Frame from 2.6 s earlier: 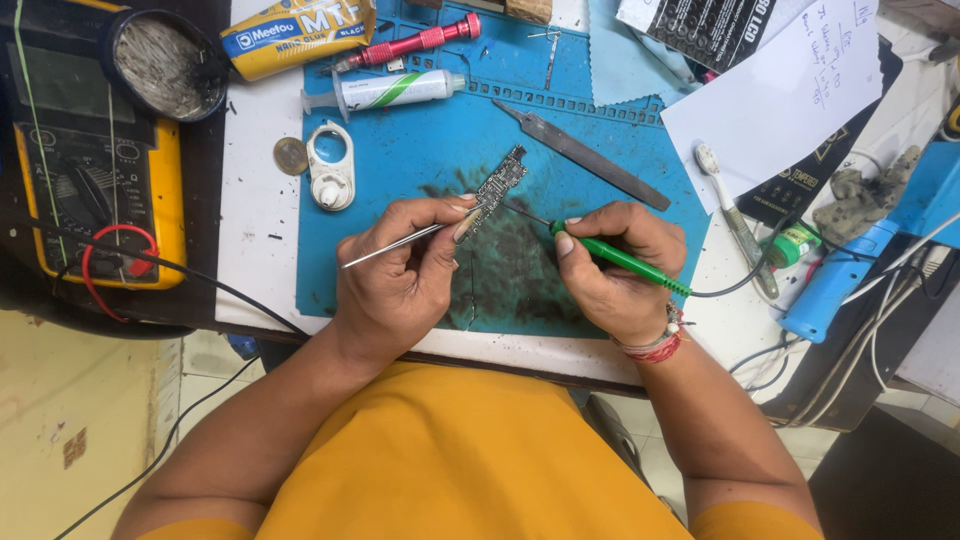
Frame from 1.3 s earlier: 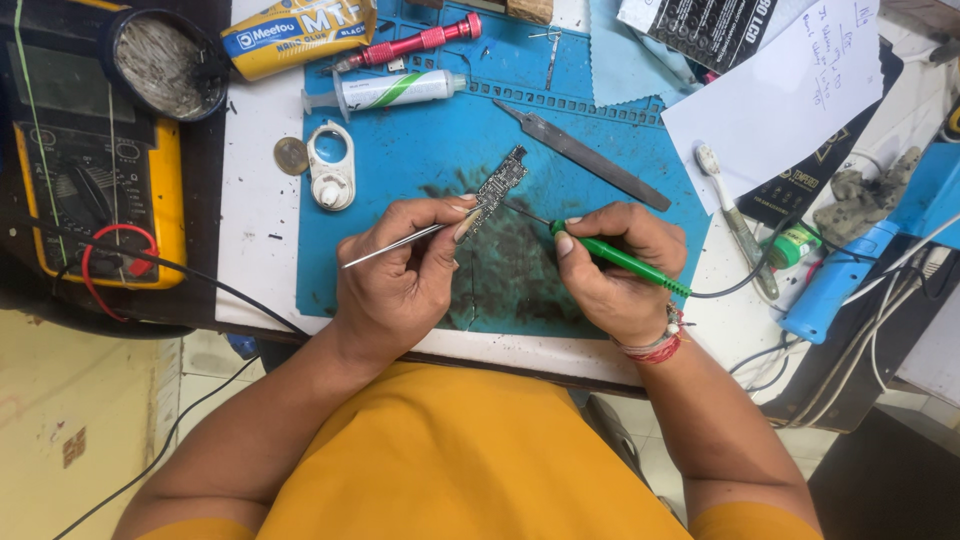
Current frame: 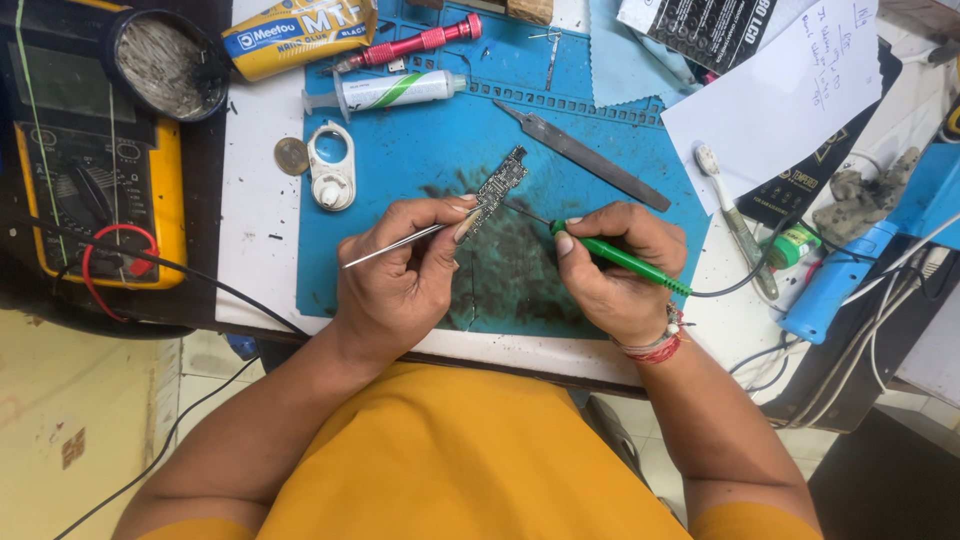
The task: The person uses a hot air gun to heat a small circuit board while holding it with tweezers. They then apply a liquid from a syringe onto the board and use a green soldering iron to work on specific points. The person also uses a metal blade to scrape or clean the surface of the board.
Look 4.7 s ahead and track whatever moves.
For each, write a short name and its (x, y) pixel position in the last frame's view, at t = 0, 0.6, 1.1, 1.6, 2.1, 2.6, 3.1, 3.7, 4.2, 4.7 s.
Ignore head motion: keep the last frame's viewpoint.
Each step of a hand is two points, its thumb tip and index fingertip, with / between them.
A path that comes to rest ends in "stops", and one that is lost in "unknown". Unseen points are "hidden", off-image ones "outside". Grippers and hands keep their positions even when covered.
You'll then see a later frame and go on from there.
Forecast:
green soldering iron: (609, 253) (609, 253) (609, 254) (609, 254) (609, 254) (609, 253) (613, 253) (620, 229) (614, 233) (613, 233)
right hand: (567, 233)/(576, 229) (568, 233)/(577, 229) (568, 235)/(577, 230) (564, 234)/(575, 230) (565, 235)/(576, 231) (566, 235)/(575, 231) (571, 233)/(581, 227) (588, 216)/(591, 204) (580, 218)/(587, 211) (577, 216)/(584, 210)

